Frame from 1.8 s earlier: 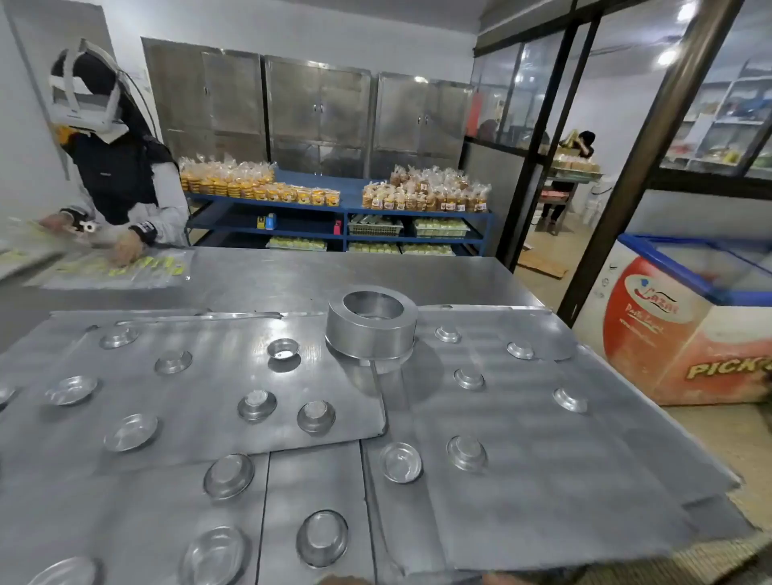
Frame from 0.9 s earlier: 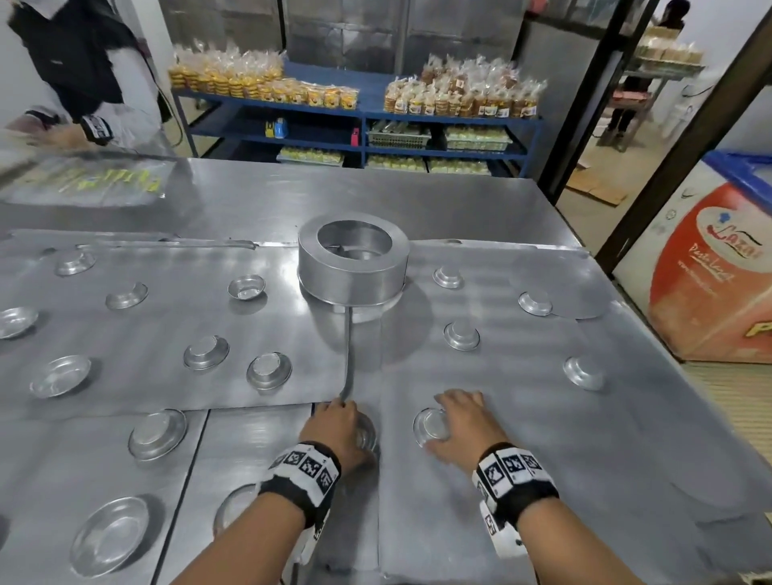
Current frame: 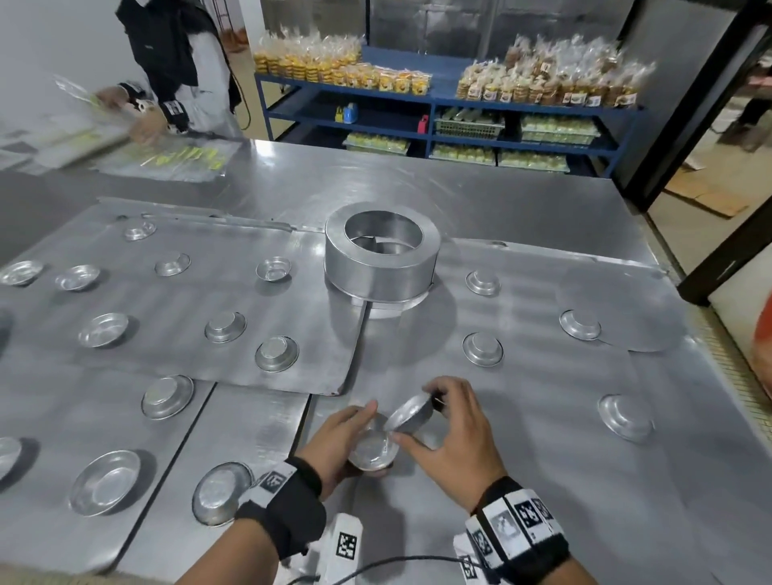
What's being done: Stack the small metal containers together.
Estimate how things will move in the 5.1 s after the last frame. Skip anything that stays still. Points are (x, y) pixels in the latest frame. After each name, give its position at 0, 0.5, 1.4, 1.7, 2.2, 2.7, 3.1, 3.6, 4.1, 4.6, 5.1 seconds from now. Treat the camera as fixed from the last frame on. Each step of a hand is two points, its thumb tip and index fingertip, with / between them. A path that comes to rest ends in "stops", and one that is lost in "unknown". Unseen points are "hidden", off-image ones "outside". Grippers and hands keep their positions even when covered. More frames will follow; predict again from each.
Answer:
small round metal tin: (410, 413) (343, 440) (153, 488) (122, 514) (123, 511) hidden hidden hidden hidden hidden hidden
small round metal tin: (222, 492) (222, 492) (222, 492) (216, 495) (182, 452) (132, 488) (102, 494) (28, 529) (0, 532) hidden hidden
small round metal tin: (105, 482) (105, 482) (105, 482) (105, 482) (105, 482) (105, 482) (103, 484) (101, 486) (24, 482) outside outside
left hand: (382, 406)/(386, 423) (350, 441)/(354, 428) (162, 483)/(167, 465) (126, 518)/(139, 491) (137, 486)/(146, 484) (129, 473)/(149, 464) (86, 497)/(94, 477) (8, 530)/(15, 514) outside/(1, 495) outside outside
right hand: (396, 440)/(422, 395) (333, 479)/(362, 439) (210, 513)/(227, 459) (194, 521)/(205, 477) (155, 490)/(163, 426) (89, 540)/(124, 468) (107, 519)/(104, 447) (71, 540)/(90, 447) outside/(1, 448) outside outside

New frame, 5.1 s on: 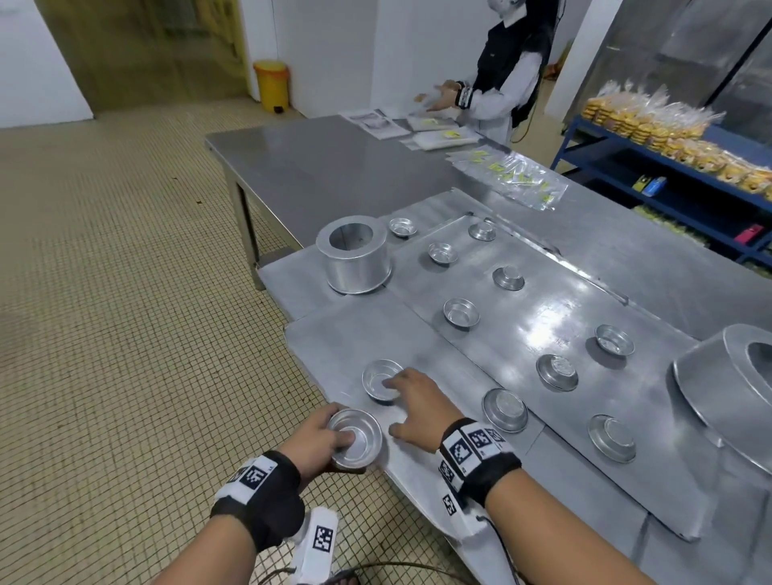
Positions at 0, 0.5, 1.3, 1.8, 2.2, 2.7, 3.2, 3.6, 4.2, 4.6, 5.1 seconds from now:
small round metal tin: (353, 438) (324, 441) hidden hidden hidden hidden hidden hidden hidden hidden hidden
small round metal tin: (384, 380) (381, 381) (385, 426) (440, 419) (470, 429) (501, 434) hidden hidden hidden hidden hidden
small round metal tin: (505, 410) (505, 410) (505, 410) (495, 407) (498, 408) (540, 402) (527, 411) (512, 414) (501, 407) (490, 402) (482, 399)
small round metal tin: (612, 438) (612, 438) (612, 438) (612, 438) (612, 438) (612, 438) (612, 438) (612, 438) (608, 430) (605, 430) (540, 370)
left hand: (352, 444)/(357, 425) (318, 447)/(325, 424) (393, 429)/(393, 414) (437, 417)/(448, 409) (467, 432)/(480, 419) (512, 435)/(509, 430) (546, 403)/(540, 413) (521, 412)/(535, 407) (512, 403)/(522, 397) (499, 397)/(508, 392) (508, 364)/(507, 381)
right hand: (386, 427)/(381, 376) (368, 406)/(385, 357) (368, 461)/(386, 392) (480, 421)/(491, 383) (498, 424)/(515, 392) (539, 416)/(568, 379) (535, 426)/(569, 398) (527, 429)/(550, 392) (590, 425)/(623, 411) (586, 426)/(620, 423) (524, 378)/(563, 359)

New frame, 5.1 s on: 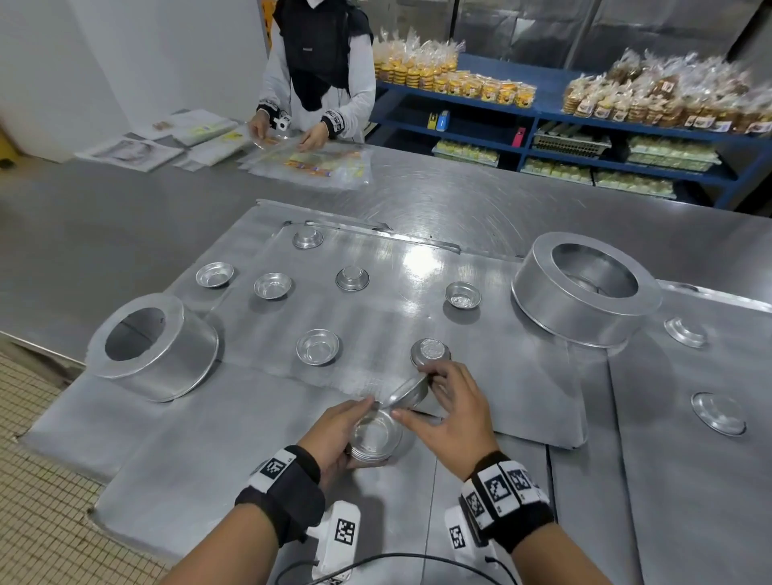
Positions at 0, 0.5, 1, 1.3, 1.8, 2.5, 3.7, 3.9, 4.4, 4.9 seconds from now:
small round metal tin: (407, 392) (361, 419) (352, 424) (347, 428) (343, 433) hidden hidden hidden hidden hidden
small round metal tin: (431, 352) (431, 352) (431, 352) (426, 353) (406, 352) (349, 421) (282, 443) (275, 443) (280, 445) hidden
small round metal tin: (318, 346) (318, 346) (318, 346) (318, 346) (318, 346) (318, 346) (316, 347) (317, 346) (309, 365) (325, 420)
left hand: (377, 398)/(386, 411) (362, 422)/(367, 409) (359, 420)/(355, 411) (348, 431)/(348, 420) (344, 436)/(347, 425) (354, 420)/(353, 415) (271, 442)/(279, 436) (268, 438)/(273, 435) (283, 429)/(283, 435) (331, 417)/(331, 413)
right hand: (393, 416)/(420, 373) (369, 447)/(386, 409) (410, 385)/(414, 357) (417, 365)/(437, 335) (395, 370)/(413, 330) (346, 454)/(366, 401) (308, 371)/(321, 332) (304, 369)/(319, 329) (294, 394)/(305, 344) (307, 456)/(314, 390)

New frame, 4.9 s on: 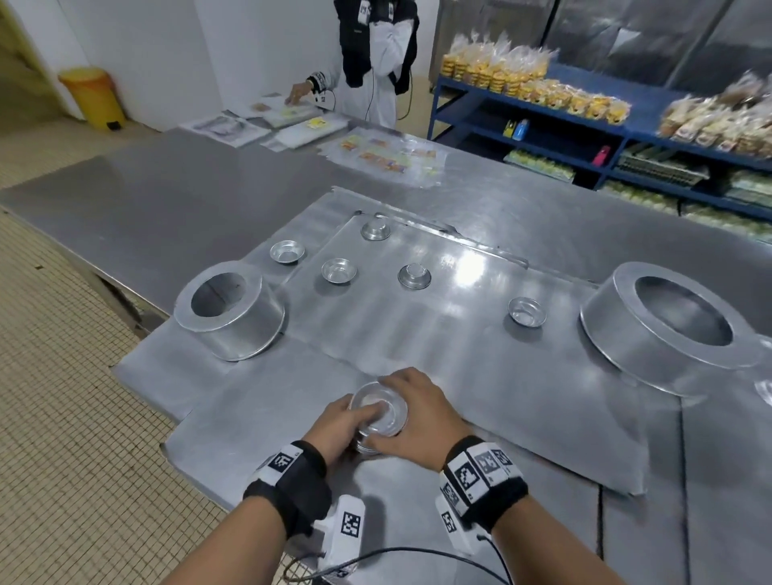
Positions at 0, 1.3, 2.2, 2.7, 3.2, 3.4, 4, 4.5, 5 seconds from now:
small round metal tin: (379, 410) (509, 487) (523, 535) stops
small round metal tin: (415, 276) (415, 276) (415, 276) (415, 276) (420, 275) (423, 279) (438, 293) (396, 369) hidden
small round metal tin: (526, 312) (526, 312) (526, 312) (526, 312) (523, 309) (521, 307) (499, 310) (427, 364) (386, 411)
left hand: (388, 408)/(384, 404) (489, 488)/(491, 475) (527, 512)/(505, 494) (453, 325)/(452, 314) (433, 286)/(421, 269) (430, 282)/(422, 271) (441, 264)/(440, 277) (393, 371)/(411, 359) (387, 408)/(395, 398)
right hand: (364, 441)/(375, 379) (527, 498)/(523, 489) (530, 513)/(547, 532) (532, 362)/(541, 347) (506, 318)/(534, 298) (502, 316)/(529, 299) (476, 322)/(510, 292) (396, 384)/(433, 339) (349, 438)/(384, 380)

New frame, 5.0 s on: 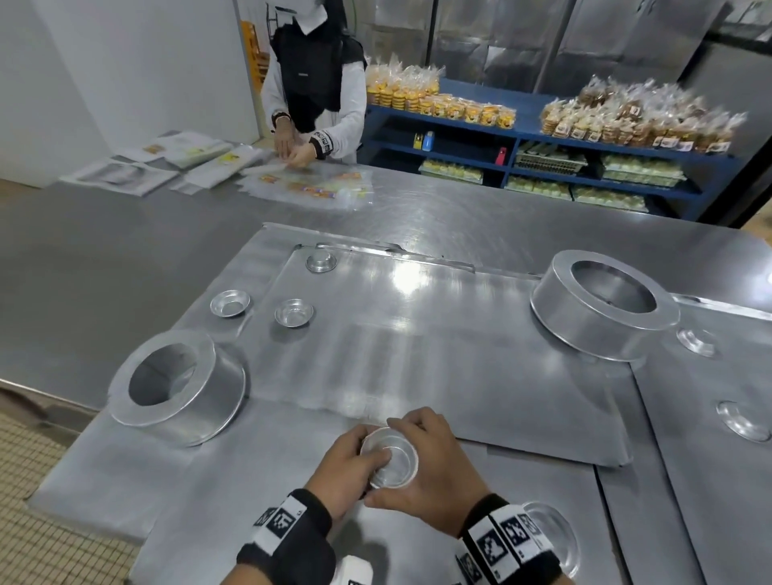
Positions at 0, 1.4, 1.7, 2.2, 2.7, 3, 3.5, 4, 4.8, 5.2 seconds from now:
small round metal tin: (390, 458) (273, 436) (255, 441) (248, 444) (258, 452) hidden hidden hidden hidden hidden
small round metal tin: (294, 312) (294, 312) (291, 313) (292, 331) (278, 408) (271, 443) (251, 453) (232, 453) (233, 459) (244, 451)
small round metal tin: (229, 303) (229, 303) (229, 303) (229, 303) (229, 303) (229, 303) (229, 303) (229, 303) (231, 300) (252, 321)
left hand: (389, 455)/(392, 440) (259, 439)/(273, 421) (241, 445)/(257, 422) (235, 446)/(250, 422) (250, 401)/(262, 418) (263, 439)/(265, 426) (237, 449)/(245, 434) (217, 449)/(225, 430) (218, 455)/(224, 439) (230, 449)/(236, 433)
right hand: (363, 504)/(379, 425) (299, 354)/(313, 329) (273, 332)/(302, 303) (280, 350)/(298, 312) (257, 441)/(272, 382) (244, 485)/(252, 428) (277, 436)/(273, 403) (237, 339)/(244, 322) (235, 300)/(232, 297) (262, 331)/(259, 327)

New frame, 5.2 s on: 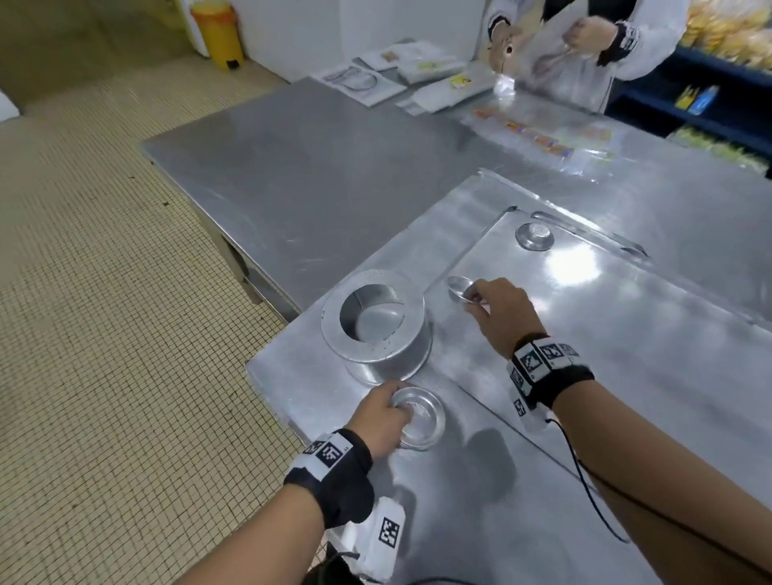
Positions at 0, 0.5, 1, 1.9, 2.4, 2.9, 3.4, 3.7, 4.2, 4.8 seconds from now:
small round metal tin: (463, 289) (471, 415) (463, 439) (478, 353) (481, 346) (477, 357) (510, 405) (535, 456) hidden hidden
small round metal tin: (534, 235) (534, 235) (534, 235) (534, 235) (530, 236) (541, 253) (569, 354) (582, 437) (618, 524) outside
left hand: (407, 411)/(418, 400) (468, 381)/(468, 401) (462, 437)/(466, 420) (471, 348)/(478, 339) (474, 342)/(481, 331) (470, 350)/(477, 339) (518, 371)/(514, 384) (553, 400)/(546, 419) (596, 509)/(610, 494) outside
right hand: (471, 305)/(468, 299) (498, 440)/(487, 441) (501, 470)/(499, 458) (526, 254)/(552, 235) (525, 238)/(542, 229) (533, 263)/(557, 233) (552, 376)/(594, 345) (567, 471)/(611, 429) outside/(656, 512) outside

